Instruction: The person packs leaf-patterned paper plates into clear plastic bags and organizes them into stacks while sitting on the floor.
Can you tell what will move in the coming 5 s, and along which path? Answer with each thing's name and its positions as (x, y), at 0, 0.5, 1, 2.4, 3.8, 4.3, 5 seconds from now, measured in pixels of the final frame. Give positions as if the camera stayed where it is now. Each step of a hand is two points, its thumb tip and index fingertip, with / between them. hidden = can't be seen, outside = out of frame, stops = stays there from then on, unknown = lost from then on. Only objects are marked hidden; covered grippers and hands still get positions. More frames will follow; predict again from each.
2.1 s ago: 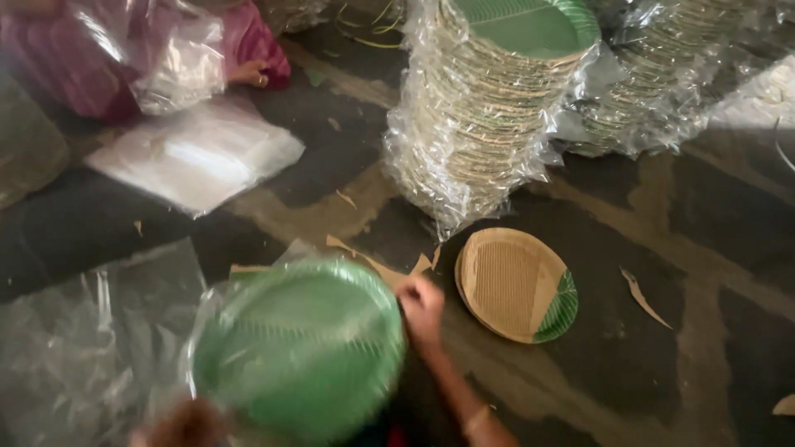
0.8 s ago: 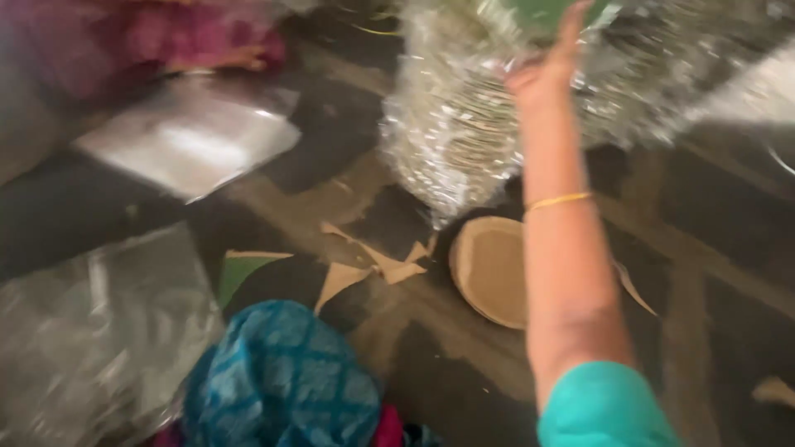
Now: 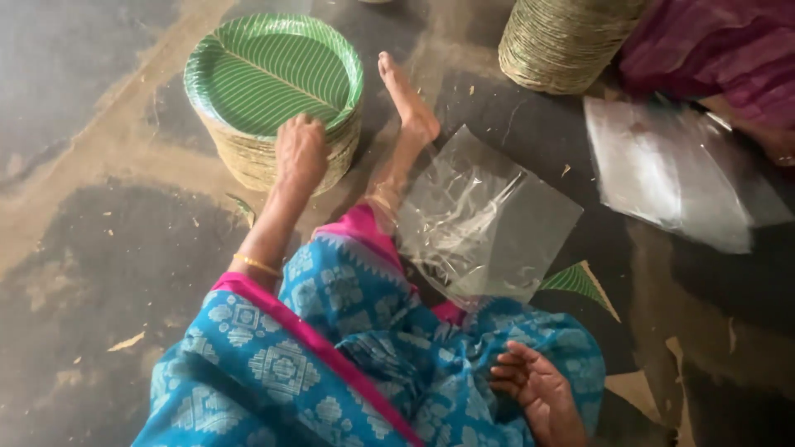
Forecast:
bunch of green leaf-patterned plates: (273, 75) (287, 42) (564, 313) (553, 316) (524, 337) (531, 333) (520, 328)
single green leaf-patterned plate: hidden hidden hidden hidden (286, 83) (282, 86) (488, 313)
left hand: (321, 143)/(320, 134) (273, 77)/(276, 79) (572, 395)/(583, 367) (543, 375)/(578, 352) (356, 179)/(358, 159) (295, 130)/(292, 136) (538, 374)/(548, 352)
right hand: (537, 376)/(511, 346) (530, 365)/(512, 335) (645, 349)/(638, 288) (602, 352)/(605, 300) (586, 399)/(585, 378) (590, 400)/(581, 383) (568, 362)/(564, 335)

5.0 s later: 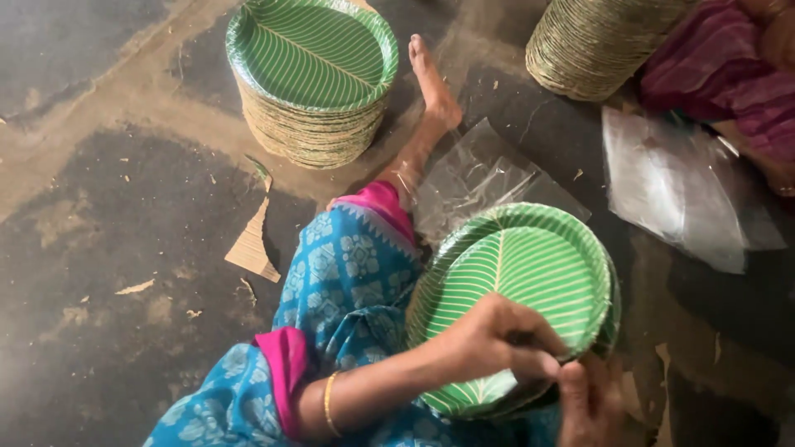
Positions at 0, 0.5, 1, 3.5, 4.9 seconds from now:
bunch of green leaf-patterned plates: (528, 325) (539, 324) (524, 322) hidden (522, 305)
single green leaf-patterned plate: (512, 304) (346, 139) (187, 284) stops
left hand: (550, 371)/(561, 350) (218, 194)/(229, 173) (329, 183)/(327, 160) (326, 120)/(330, 122) (508, 427)/(512, 414)
right hand: (574, 363)/(571, 336) (597, 388)/(665, 350) (564, 383)/(571, 358) unknown

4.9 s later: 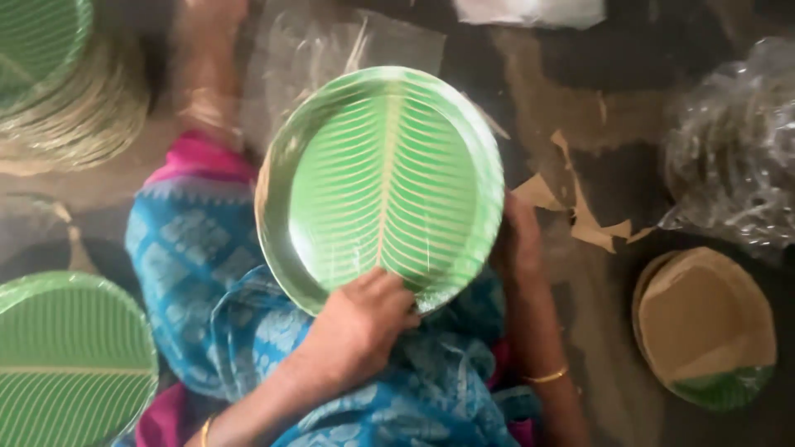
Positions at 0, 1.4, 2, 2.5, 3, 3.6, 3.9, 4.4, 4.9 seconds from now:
bunch of green leaf-patterned plates: (379, 192) (303, 196) (301, 196) (298, 198) (304, 197) (303, 198) (306, 190) (281, 188) (410, 208)
left hand: (406, 323)/(403, 310) (311, 261)/(306, 229) (220, 277)/(226, 242) (302, 268)/(301, 244) (312, 265)/(308, 253) (308, 265)/(310, 253) (330, 275)/(318, 241) (221, 289)/(212, 248) (276, 250)/(250, 223)
right hand: (510, 200)/(486, 190) (295, 315)/(329, 166) (311, 295)/(340, 179) (303, 312)/(324, 191) (307, 305)/(331, 196) (332, 271)/(337, 207) (341, 253)/(340, 200) (361, 233)/(357, 187) (478, 229)/(476, 165)

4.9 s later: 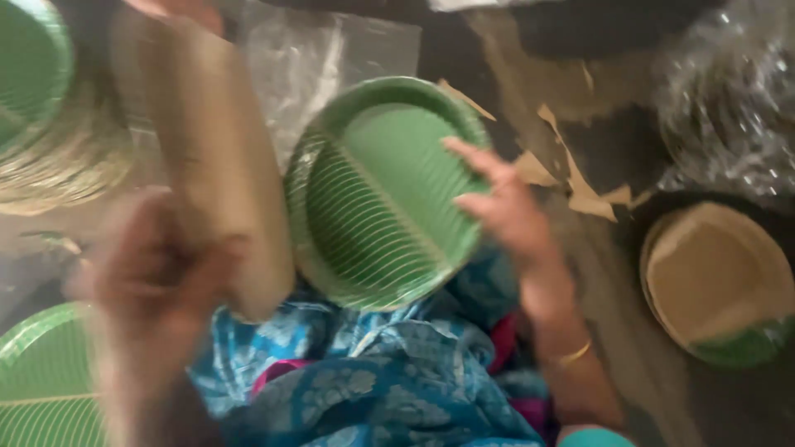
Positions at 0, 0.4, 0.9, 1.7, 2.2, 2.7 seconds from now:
bunch of green leaf-patterned plates: (379, 192) (470, 198) (444, 208) (468, 213) (466, 222) (461, 221)
clear plastic bag: (317, 62) (317, 62) (317, 62) (317, 62) (307, 92) (274, 97)
left hand: (245, 249)/(214, 226) (338, 215)/(374, 192) (376, 199)/(371, 181) (368, 161)/(349, 160) (313, 151)/(312, 139) (275, 118)/(276, 119)
right hand: (456, 206)/(445, 142) (586, 185)/(565, 171) (508, 231)/(518, 202) (397, 231)/(417, 169) (393, 240)/(412, 180) (388, 236)/(407, 177)

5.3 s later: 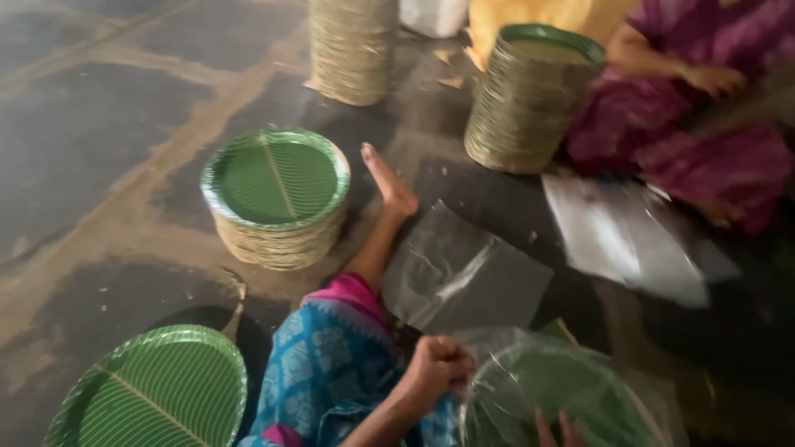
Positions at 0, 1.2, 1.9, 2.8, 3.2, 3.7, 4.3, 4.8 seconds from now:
clear plastic bag: (559, 379) (555, 394) (612, 403) (564, 345) (629, 259) (589, 310) (589, 355) (580, 386)
left hand: (467, 361)/(463, 366) (497, 359)/(498, 360) (591, 352)/(592, 345) (459, 328)/(463, 331) (488, 262)/(495, 228) (483, 317)/(500, 307) (504, 344)/(496, 352) (482, 371)/(463, 366)

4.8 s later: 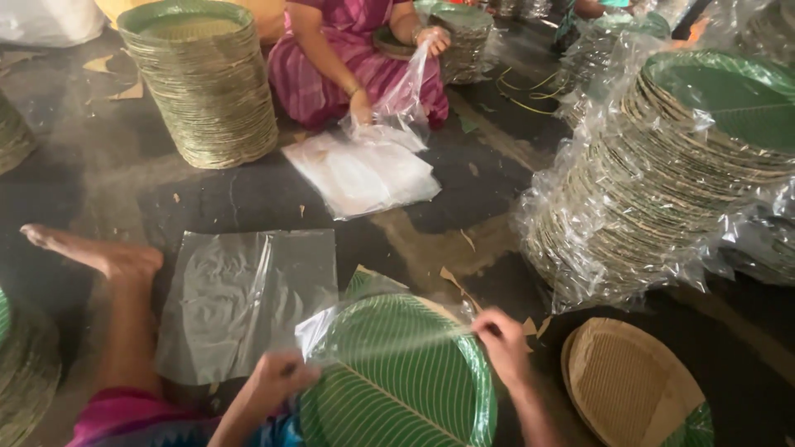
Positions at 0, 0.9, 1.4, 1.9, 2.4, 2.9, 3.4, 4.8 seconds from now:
bunch of green leaf-patterned plates: (397, 382) (393, 346) (393, 307) (774, 92) hidden hidden hidden hidden
clear plastic bag: (385, 325) (389, 348) (389, 311) (770, 95) hidden hidden hidden hidden
bunch of green leaf-patterned plates: hidden hidden hidden hidden outside outside (69, 409) (220, 397)
left hand: (313, 374)/(294, 384) (247, 364)/(246, 370) unknown
right hand: (477, 332)/(472, 322) (509, 338)/(516, 334) (491, 322)/(488, 312) (703, 118)/(689, 116) (342, 373)/(315, 373) (319, 396)/(300, 391) (269, 345)/(222, 299) (318, 389)/(294, 358)

